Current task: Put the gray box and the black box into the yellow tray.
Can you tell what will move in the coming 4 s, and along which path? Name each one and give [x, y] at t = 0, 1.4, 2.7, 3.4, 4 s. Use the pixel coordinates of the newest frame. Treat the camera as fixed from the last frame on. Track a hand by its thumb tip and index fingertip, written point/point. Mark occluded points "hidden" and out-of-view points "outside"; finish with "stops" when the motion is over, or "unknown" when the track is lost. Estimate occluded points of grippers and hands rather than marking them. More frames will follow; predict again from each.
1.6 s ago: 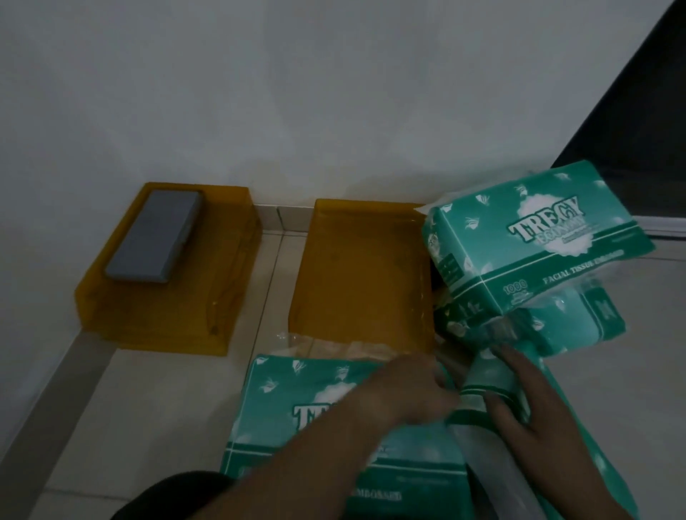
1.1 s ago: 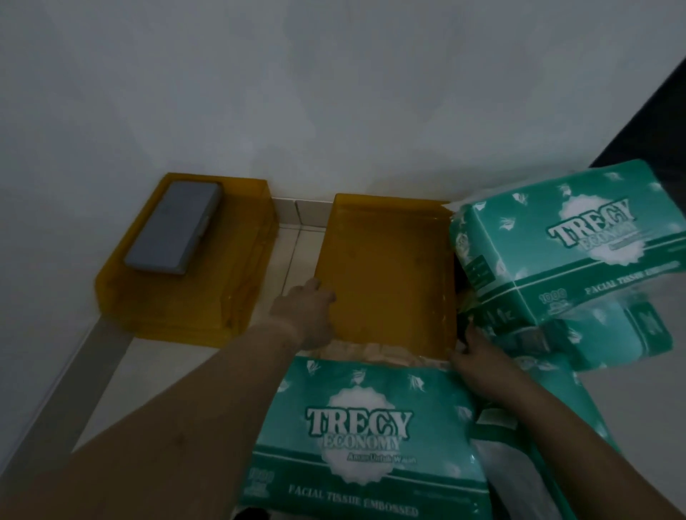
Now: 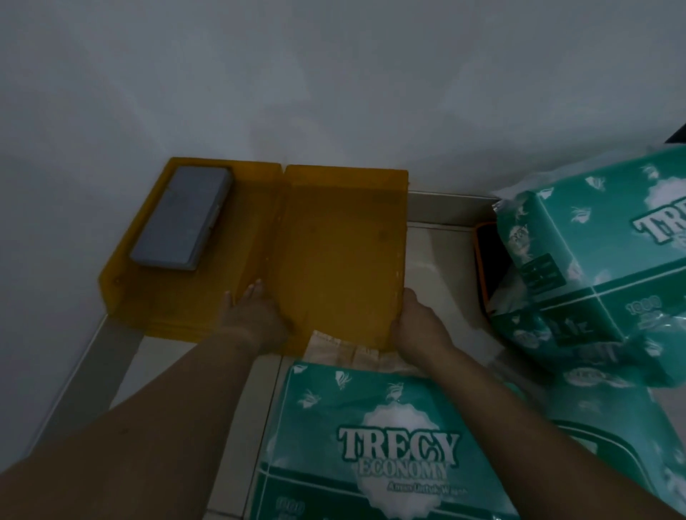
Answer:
black case with orange trim: [493, 263] [515, 270] [480, 301] [493, 275] [367, 241]
left hand: [288, 322]/[274, 297] [472, 314]/[467, 299] [460, 322]/[442, 323] [471, 279]/[472, 276] [326, 275]/[323, 270]
right hand: [395, 312]/[396, 296] [496, 327]/[520, 301] [493, 343]/[517, 337] [509, 308]/[495, 313] [384, 293]/[389, 294]

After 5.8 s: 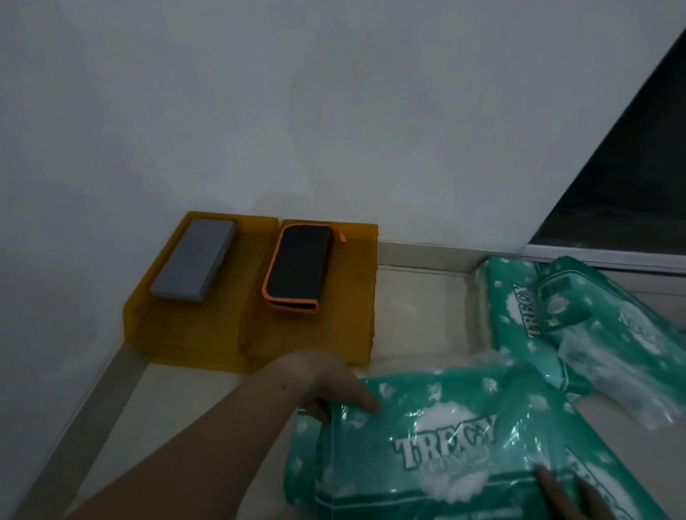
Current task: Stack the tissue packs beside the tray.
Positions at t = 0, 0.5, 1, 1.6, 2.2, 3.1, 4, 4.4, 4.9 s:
green Trecy tissue pack: hidden [468, 346] [437, 306] [427, 367] stops
green Trecy tissue pack: [303, 461] [303, 461] [303, 461] [303, 461] [395, 481] [485, 378] [424, 283] [427, 284] [427, 290]
green Trecy tissue pack: [606, 477] [606, 477] [606, 477] [606, 477] [606, 477] [606, 477] [606, 477] [606, 477] [597, 502]

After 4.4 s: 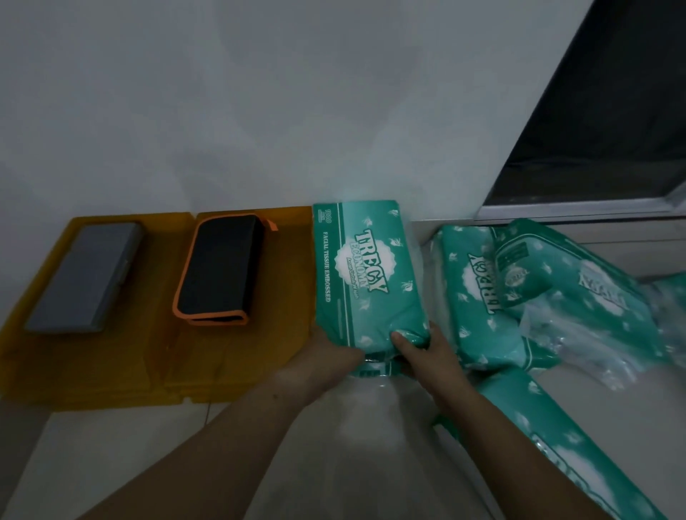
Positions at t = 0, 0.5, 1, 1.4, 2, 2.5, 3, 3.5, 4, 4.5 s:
green Trecy tissue pack: [368, 273] [383, 351] stops
green Trecy tissue pack: [552, 456] [571, 491] [575, 507] [517, 494] [389, 295] [377, 251] [374, 257] stops
green Trecy tissue pack: [579, 292] [579, 292] [579, 292] [579, 292] [579, 292] [579, 292] [579, 292] [579, 292] [579, 292] [617, 298]
left hand: [367, 354]/[353, 327] [407, 410]/[380, 357] [472, 470]/[456, 406] [437, 465]/[431, 419] [367, 270]/[324, 207] [372, 300]/[346, 254] [399, 388]/[377, 326] outside [572, 506]/[541, 438] [499, 373]/[505, 333]
right hand: [390, 332]/[404, 321] [609, 472]/[643, 476] outside outside [446, 369]/[450, 357] [386, 305]/[404, 301] [468, 434]/[526, 420] outside outside [550, 335]/[552, 303]

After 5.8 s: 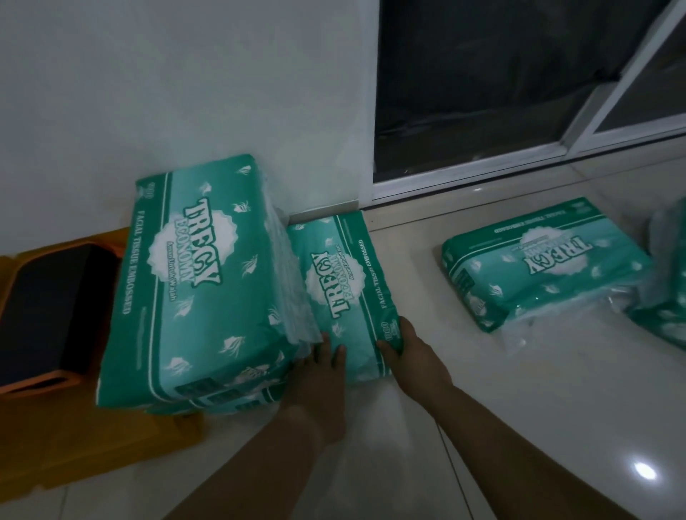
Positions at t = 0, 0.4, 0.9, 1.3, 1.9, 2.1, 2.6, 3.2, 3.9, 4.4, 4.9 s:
green Trecy tissue pack: [341, 295] [340, 290] [370, 285] [388, 390] stops
green Trecy tissue pack: [544, 261] [544, 261] [544, 261] [552, 263] [514, 401] [523, 393] [429, 287] [344, 266] stops
green Trecy tissue pack: [665, 279] [665, 279] [665, 279] [665, 279] [665, 279] [665, 279] [665, 279] [665, 279] [665, 279] [665, 279] outside
left hand: [337, 404]/[342, 338] [345, 395]/[342, 328] [415, 394]/[414, 344] [455, 354]/[452, 314] [468, 489]/[464, 421] [468, 471]/[467, 411] [391, 382]/[362, 311] [355, 391]/[348, 318] [390, 385]/[361, 320] [536, 448]/[543, 405] [656, 370]/[649, 337]
right hand: [379, 339]/[393, 315] [377, 328]/[392, 306] [509, 312]/[532, 342] [521, 319]/[513, 330] [571, 504]/[572, 480] [580, 497]/[576, 475] [510, 365]/[482, 363] [393, 311]/[388, 285] [512, 496]/[529, 442] outside outside

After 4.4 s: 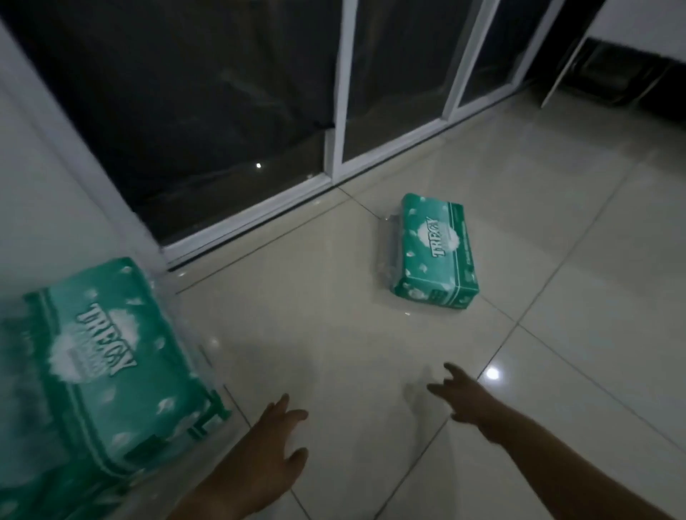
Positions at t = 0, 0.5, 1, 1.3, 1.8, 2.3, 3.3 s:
green Trecy tissue pack: [434, 250] [436, 247] [430, 298] [393, 384] [341, 364] [65, 316] outside
left hand: [310, 442]/[314, 402] [380, 336]/[379, 312] [368, 364]/[350, 326] [359, 440]/[345, 406] [285, 392]/[268, 390] [53, 427]/outside outside
right hand: [429, 387]/[444, 363] [456, 276]/[470, 280] [434, 371]/[431, 359] [407, 506]/[405, 483] [372, 443]/[370, 435] [189, 344]/[154, 347] outside

